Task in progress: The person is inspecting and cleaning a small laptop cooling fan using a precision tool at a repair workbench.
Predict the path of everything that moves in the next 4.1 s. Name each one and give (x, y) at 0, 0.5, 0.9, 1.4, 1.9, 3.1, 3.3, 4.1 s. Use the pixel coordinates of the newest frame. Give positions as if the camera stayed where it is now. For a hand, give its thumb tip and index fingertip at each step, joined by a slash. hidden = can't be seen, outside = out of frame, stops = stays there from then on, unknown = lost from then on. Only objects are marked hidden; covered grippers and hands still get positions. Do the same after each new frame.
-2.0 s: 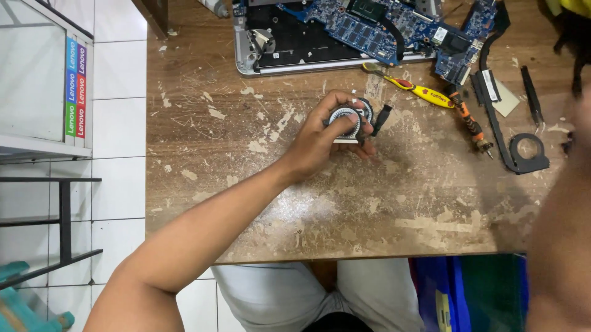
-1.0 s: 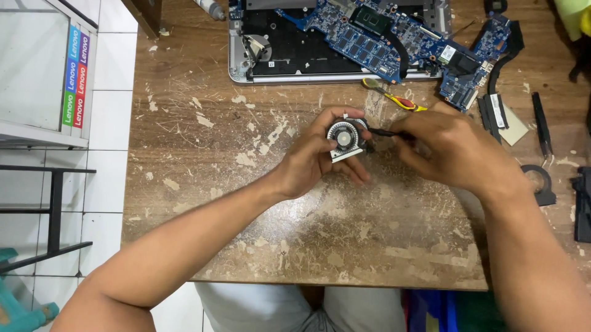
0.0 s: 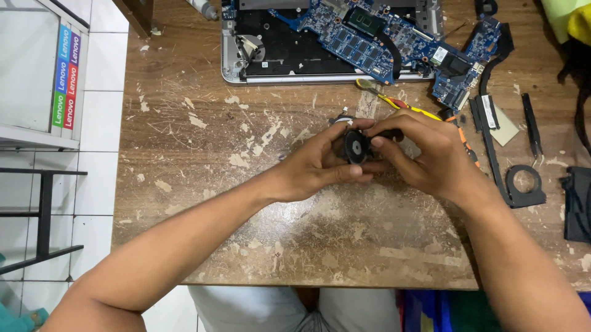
left hand: (361, 172)/(373, 126) (361, 181)/(367, 131) (362, 177)/(370, 119) (362, 184)/(371, 126) (364, 178)/(375, 133) (363, 169)/(366, 121) (364, 175)/(367, 133) (363, 160)/(370, 125)
right hand: (375, 141)/(373, 133) (374, 146)/(373, 139) (383, 143)/(384, 141) (379, 139)/(378, 135) (375, 140)/(373, 130) (370, 136)/(367, 133) stops

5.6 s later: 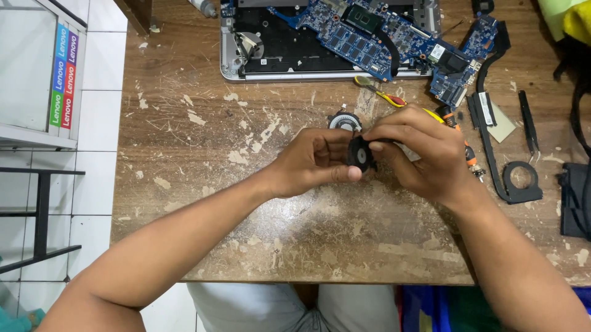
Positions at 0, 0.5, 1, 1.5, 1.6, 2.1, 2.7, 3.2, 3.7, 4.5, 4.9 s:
small laptop cooling fan: (360, 155) (360, 155) (355, 143) (359, 155) (358, 156) (354, 146) (359, 151) (353, 141) (360, 162) (357, 155) (360, 162)
small black cleaning brush: (383, 141) (385, 140) (386, 139) (381, 145) (381, 149) (382, 158) (386, 136) (379, 150) (383, 151) (384, 157) (385, 155)
left hand: (364, 176)/(375, 147) (363, 174)/(375, 144) (359, 168)/(366, 126) (362, 176)/(370, 146) (363, 175)/(371, 145) (360, 170)/(365, 137) (360, 179)/(369, 134) (359, 171)/(364, 122) (360, 187)/(368, 148) (360, 183)/(370, 140) (361, 186)/(371, 150)
right hand: (369, 140)/(367, 139) (372, 139)/(369, 138) (372, 139)/(369, 138) (366, 144)/(363, 143) (363, 147)/(359, 146) (364, 161)/(359, 160) (372, 136)/(370, 133) (364, 153)/(362, 152) (364, 150)/(361, 149) (369, 159)/(364, 158) (368, 153)/(364, 152)

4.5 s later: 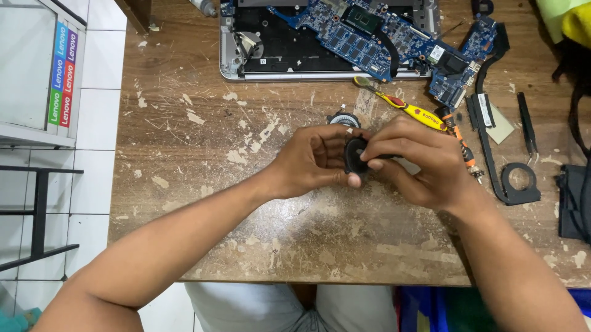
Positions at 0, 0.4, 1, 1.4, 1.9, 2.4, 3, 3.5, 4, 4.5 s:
small laptop cooling fan: (356, 156) (359, 162) (359, 151) (356, 147) (361, 157) (359, 149) (352, 142) (359, 160) (355, 148) (356, 148)
small black cleaning brush: (383, 158) (385, 156) (394, 136) (392, 142) (383, 142) (387, 134) (381, 149) (381, 148) (383, 156) (384, 159)
left hand: (359, 184)/(369, 140) (360, 186)/(371, 150) (358, 178)/(370, 138) (357, 174)/(368, 131) (360, 176)/(374, 146) (358, 168)/(371, 133) (357, 170)/(363, 122) (359, 185)/(366, 144) (359, 172)/(366, 132) (359, 175)/(367, 135)
right hand: (368, 159)/(363, 158) (368, 153)/(363, 153) (381, 135)/(380, 134) (378, 140)/(379, 140) (369, 138)/(367, 140) (373, 134)/(370, 133) (365, 152)/(360, 152) (365, 150)/(360, 146) (365, 162)/(360, 160) (365, 163)/(360, 162)

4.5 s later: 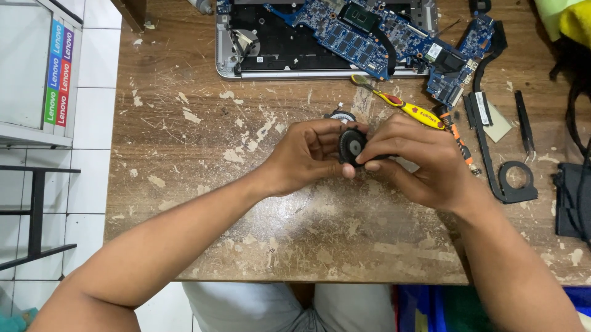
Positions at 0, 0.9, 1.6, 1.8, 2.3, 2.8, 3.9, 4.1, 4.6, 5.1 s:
small laptop cooling fan: (353, 147) (356, 150) (349, 137) (348, 137) (348, 137) (353, 146) (356, 152) (354, 148) (352, 145) (359, 161)
small black cleaning brush: (380, 158) (388, 130) (382, 141) (383, 135) (384, 138) (385, 130) (387, 135) (388, 134) (387, 136) (384, 143)
left hand: (356, 173)/(364, 133) (355, 174)/(366, 131) (352, 164)/(358, 116) (351, 166)/(357, 117) (351, 165)/(357, 117) (354, 174)/(363, 131) (354, 175)/(368, 136) (354, 171)/(366, 130) (353, 168)/(364, 126) (357, 181)/(370, 151)
right hand: (362, 162)/(357, 160) (373, 131)/(371, 130) (365, 144)/(363, 143) (368, 135)/(365, 133) (367, 140)/(364, 138) (371, 132)/(366, 129) (371, 135)/(368, 131) (374, 136)/(374, 132) (370, 139)/(368, 137) (365, 143)/(359, 141)

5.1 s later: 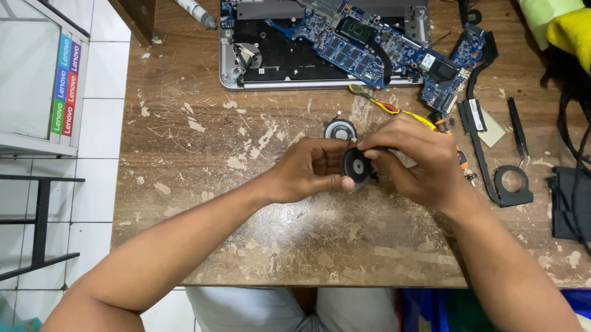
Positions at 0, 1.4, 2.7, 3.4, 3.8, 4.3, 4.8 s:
small laptop cooling fan: (357, 166) (355, 166) (349, 151) (350, 151) (354, 158) (351, 152) (350, 151)
small black cleaning brush: (380, 148) (377, 164) (381, 146) stops
left hand: (356, 186)/(368, 157) (356, 185)/(367, 157) (354, 177)/(359, 133) (354, 178)/(358, 133) (354, 181)/(361, 145) (352, 174)/(360, 137) (352, 177)/(358, 135)
right hand: (363, 149)/(357, 147) (360, 167)/(352, 164) (364, 148)/(363, 147) stops

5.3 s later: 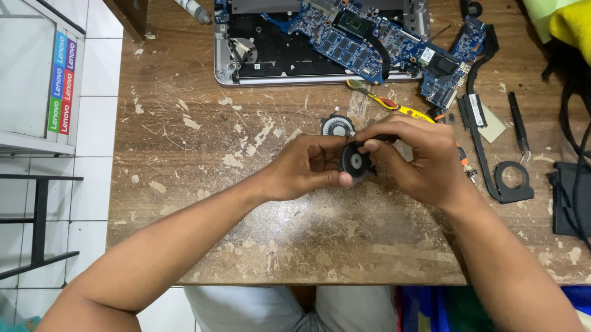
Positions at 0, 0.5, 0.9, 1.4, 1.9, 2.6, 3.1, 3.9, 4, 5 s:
small laptop cooling fan: (356, 160) (353, 152) (347, 144) (345, 141) (345, 142) (350, 150) (347, 146) (350, 160) (351, 159) (348, 147)
small black cleaning brush: (382, 139) (384, 134) (385, 132) (383, 135) (377, 143) (381, 133) (379, 142) (369, 150) (369, 148) (378, 143)
left hand: (353, 181)/(367, 150) (353, 175)/(366, 133) (348, 168)/(356, 119) (348, 168)/(354, 118) (353, 171)/(357, 120) (355, 177)/(360, 128) (351, 174)/(356, 124) (356, 186)/(360, 139) (356, 186)/(359, 140) (352, 175)/(357, 125)
right hand: (367, 138)/(360, 139) (367, 134)/(365, 133) (369, 133)/(366, 137) (367, 134)/(362, 140) (362, 148)/(356, 150) (364, 134)/(360, 131) (362, 146)/(359, 146) (354, 153)/(349, 148) (355, 150)/(351, 146) (363, 145)/(363, 144)

